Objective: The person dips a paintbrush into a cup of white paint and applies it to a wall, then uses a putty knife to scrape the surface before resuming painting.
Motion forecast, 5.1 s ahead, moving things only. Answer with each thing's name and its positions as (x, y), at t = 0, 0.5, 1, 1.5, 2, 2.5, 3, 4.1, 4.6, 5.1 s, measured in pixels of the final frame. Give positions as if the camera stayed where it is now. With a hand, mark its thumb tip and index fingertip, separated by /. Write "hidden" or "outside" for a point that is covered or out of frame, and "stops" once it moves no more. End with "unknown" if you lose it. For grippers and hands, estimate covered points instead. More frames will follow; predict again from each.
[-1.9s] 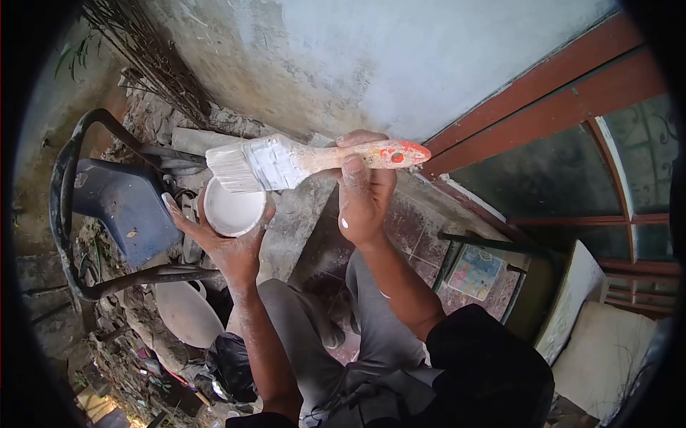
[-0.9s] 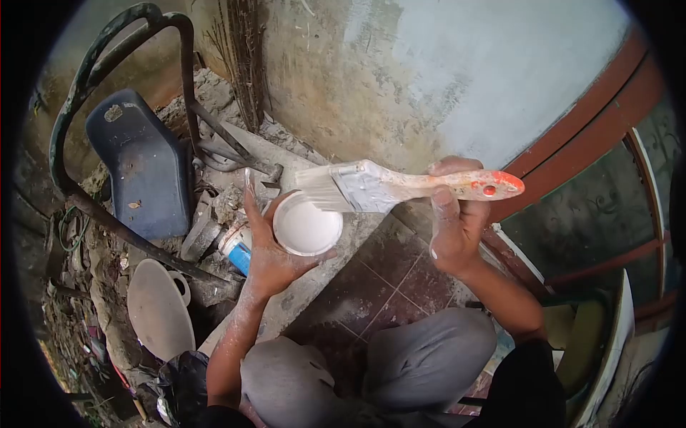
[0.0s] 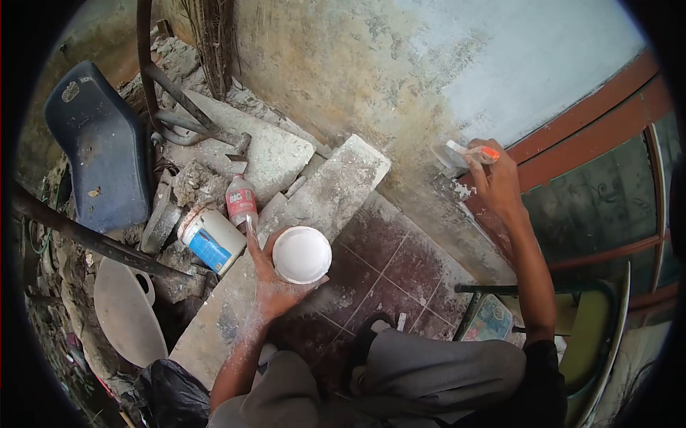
paintbrush with orange-tipped handle: (463, 155) (478, 163) (419, 193) (508, 162) (445, 180) (394, 174) (445, 146) (332, 240) (326, 232) (349, 201)
left hand: (326, 279)/(244, 222) (321, 280)/(238, 226) (320, 282)/(245, 226) (321, 281)/(249, 231) (320, 285)/(273, 236) (321, 283)/(276, 236) (320, 283)/(288, 242) (315, 276)/(287, 240) (319, 271)/(288, 234) (317, 267)/(281, 224)
right hand: (470, 156)/(472, 148) (474, 184)/(469, 174) (423, 206)/(418, 192) (498, 178)/(503, 174) (440, 200)/(436, 193) (388, 197)/(380, 188) (445, 158)/(445, 142) (343, 237)/(340, 225) (337, 221)/(333, 211) (377, 174)/(366, 170)

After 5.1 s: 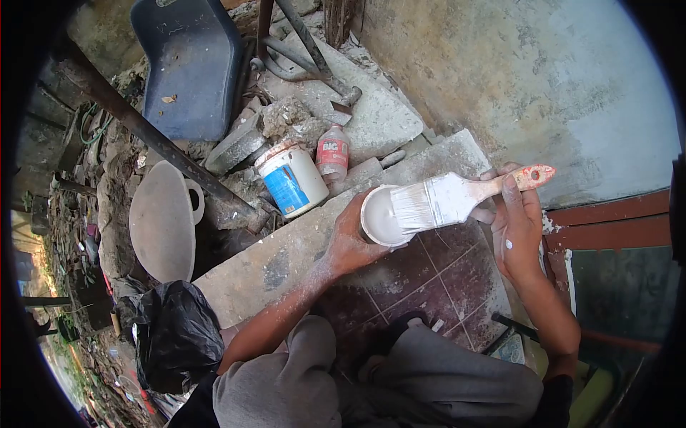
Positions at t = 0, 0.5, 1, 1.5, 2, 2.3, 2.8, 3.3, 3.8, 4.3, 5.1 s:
paintbrush with orange-tipped handle: (472, 194) (473, 192) (476, 190) (474, 197) (475, 203) (472, 208) (540, 165) (569, 99) (495, 145) (619, 125) (554, 178)
left hand: (402, 247)/(381, 189) (397, 238)/(380, 193) (396, 237)/(379, 194) (389, 232)/(375, 197) (387, 230)/(375, 199) (387, 230)/(375, 200) (385, 230)/(375, 199) (385, 231)/(377, 201) (382, 234)/(377, 204) (382, 234)/(375, 201) (380, 234)/(373, 199)
right hand: (509, 178)/(497, 170) (513, 184)/(498, 177) (520, 184)/(505, 176) (516, 190)/(503, 178) (512, 199)/(503, 185) (506, 207)/(501, 191) (579, 175)/(570, 161) (545, 117)/(541, 103) (495, 153)/(493, 137) (611, 132)/(614, 115) (550, 186)/(552, 176)

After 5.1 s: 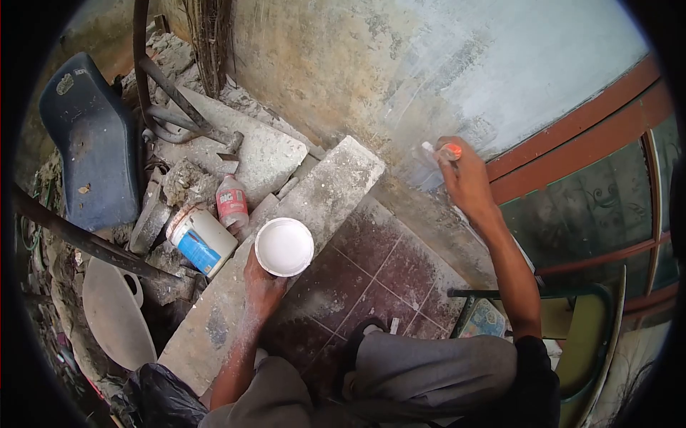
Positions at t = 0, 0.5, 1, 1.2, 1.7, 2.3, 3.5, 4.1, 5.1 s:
paintbrush with orange-tipped handle: (439, 152) (402, 201) (422, 197) (397, 209) (398, 217) (389, 211) (393, 200) (429, 178) (428, 126)
right hand: (438, 161)/(438, 150) (404, 206)/(403, 198) (428, 203)/(427, 194) (400, 216)/(399, 207) (388, 237)/(382, 232) (388, 217)/(386, 210) (394, 202)/(393, 196) (428, 179)/(429, 171) (425, 128)/(425, 122)

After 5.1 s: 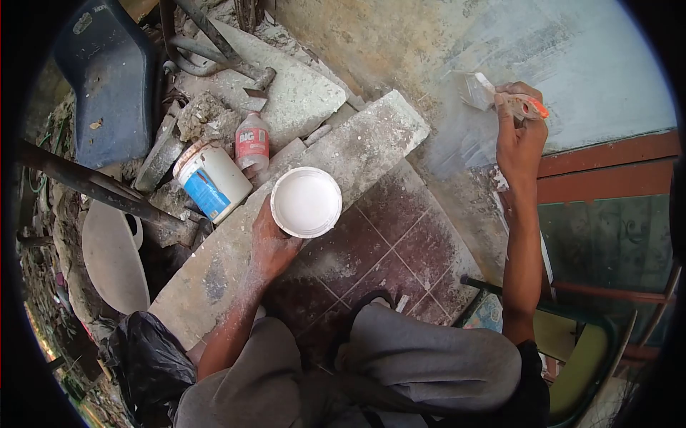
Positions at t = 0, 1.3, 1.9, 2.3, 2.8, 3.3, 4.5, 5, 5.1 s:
paintbrush with orange-tipped handle: (498, 98) (407, 122) (495, 131) (498, 153) (424, 167) (359, 198) (323, 209) (315, 218) (310, 218)
cup of white paint: (305, 202) (308, 202) (307, 202) (305, 201) (307, 201) (308, 201) (286, 211) (280, 217) (278, 216)
left hand: (308, 226)/(289, 190) (310, 224)/(290, 190) (309, 226)/(290, 191) (312, 229)/(289, 187) (312, 229)/(289, 186) (314, 227)/(292, 188) (310, 236)/(285, 199) (300, 239)/(289, 206) (301, 235)/(283, 208)
right hand: (495, 99)/(496, 93) (411, 134)/(399, 121) (492, 137)/(500, 128) (496, 156)/(503, 148) (473, 163)/(469, 151) (377, 201)/(390, 178) (378, 122)/(420, 121) (373, 117)/(411, 110) (358, 111)/(395, 101)

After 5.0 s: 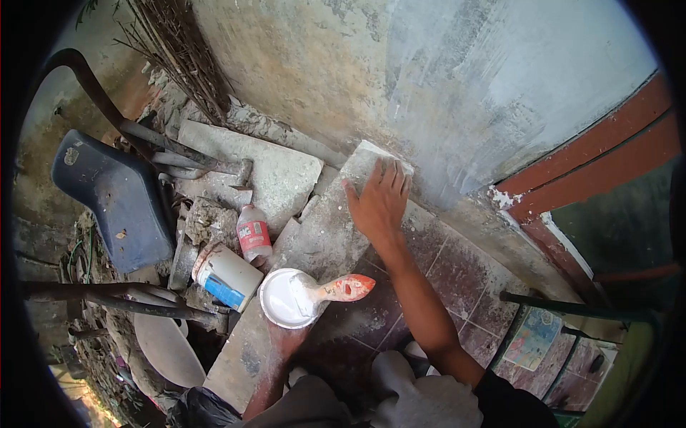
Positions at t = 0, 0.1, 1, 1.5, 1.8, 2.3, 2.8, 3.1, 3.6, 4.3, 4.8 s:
paintbrush with orange-tipped handle: (322, 292) (317, 293) (275, 304) (233, 333) (230, 340) (229, 343) (161, 351) (125, 362) hidden hidden (195, 295)
cup of white paint: (289, 299) (287, 298) (257, 313) (224, 341) (224, 342) (226, 344) (189, 342) (169, 346) (164, 359) (164, 357) (233, 300)
left hand: (313, 312)/(294, 288) (311, 311)/(291, 290) (291, 317)/(226, 299) (252, 346)/(192, 340) (251, 347)/(193, 343) (250, 349)/(194, 342) (191, 358)/(166, 350) (154, 358)/(145, 344) (170, 363)/(155, 358) (180, 350)/(162, 346) (230, 312)/(208, 282)
right hand: (344, 182)/(383, 158) (327, 182)/(364, 154) (341, 216)/(378, 174) (361, 195)/(397, 170) (354, 175)/(392, 158) (310, 185)/(341, 153) (357, 220)/(365, 198) (435, 242)/(440, 237) (441, 232)/(446, 228) (433, 245)/(444, 232) (436, 306)/(437, 295)

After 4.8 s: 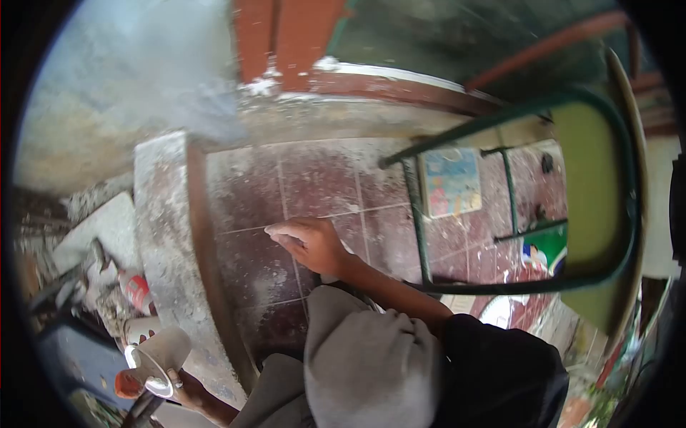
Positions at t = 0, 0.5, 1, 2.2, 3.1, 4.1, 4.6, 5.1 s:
paintbrush with orange-tipped handle: (137, 378) (125, 312) (136, 304) (165, 300) (165, 299) (164, 299) (168, 310) (163, 325)
cup of white paint: (159, 358) (150, 327) (150, 329) (158, 323) (158, 321) (157, 319) (160, 325) (160, 336)
metal putty knife: hidden hidden (601, 201) hidden (634, 174) (441, 183) (345, 116) (349, 126)
left hand: (159, 370)/(139, 360) (167, 307)/(135, 296) (166, 291)/(132, 277) (176, 327)/(144, 321) (181, 322)/(148, 317) (180, 320)/(152, 320) (180, 326)/(152, 327) (178, 337)/(156, 330)
right hand: (279, 237)/(272, 226) (404, 315)/(402, 307) (468, 313)/(467, 309) (640, 279)/(651, 259) (648, 235)/(664, 211) (495, 333)/(502, 309) (350, 135)/(358, 132) (349, 139)/(359, 137)

